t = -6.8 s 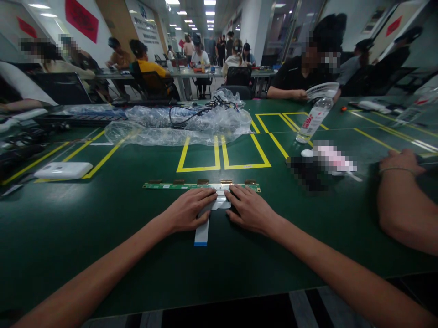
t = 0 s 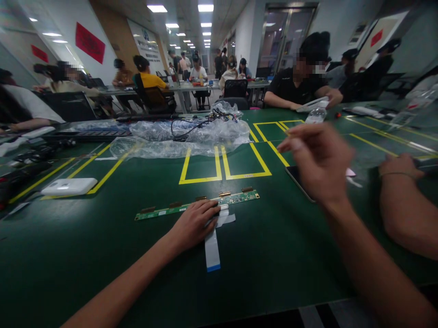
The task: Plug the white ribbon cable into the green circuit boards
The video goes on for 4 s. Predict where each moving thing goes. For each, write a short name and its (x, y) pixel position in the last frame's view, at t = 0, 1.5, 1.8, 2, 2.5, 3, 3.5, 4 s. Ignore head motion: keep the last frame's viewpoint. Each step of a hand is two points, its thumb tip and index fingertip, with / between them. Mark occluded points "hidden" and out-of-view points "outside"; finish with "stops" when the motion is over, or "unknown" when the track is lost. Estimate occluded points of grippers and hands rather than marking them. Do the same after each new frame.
white ribbon cable with blue tip: (212, 241) hidden (182, 207) (214, 234) (213, 232) (216, 244) (210, 240) (207, 240)
long green circuit board: (198, 204) (64, 230) (64, 230) (64, 230) (133, 217) (194, 206) stops
right hand: (290, 150)/(288, 142) (235, 199)/(236, 204) (233, 202)/(232, 204) (230, 210)/(222, 202) (231, 214)/(223, 206) (231, 218)/(226, 213) (231, 218)/(223, 210) (231, 218)/(221, 208)

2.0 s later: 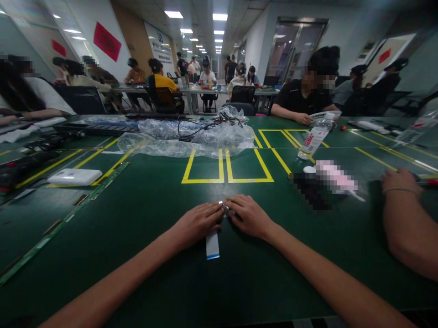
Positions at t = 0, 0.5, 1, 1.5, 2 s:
white ribbon cable with blue tip: (213, 236) (212, 233) (214, 245) (208, 242) (205, 241)
long green circuit board: (70, 215) (137, 210) (197, 205) stops
right hand: (230, 213)/(223, 204) (231, 216)/(223, 208) (231, 220)/(226, 215) (231, 221)/(224, 213) (231, 221)/(222, 210)

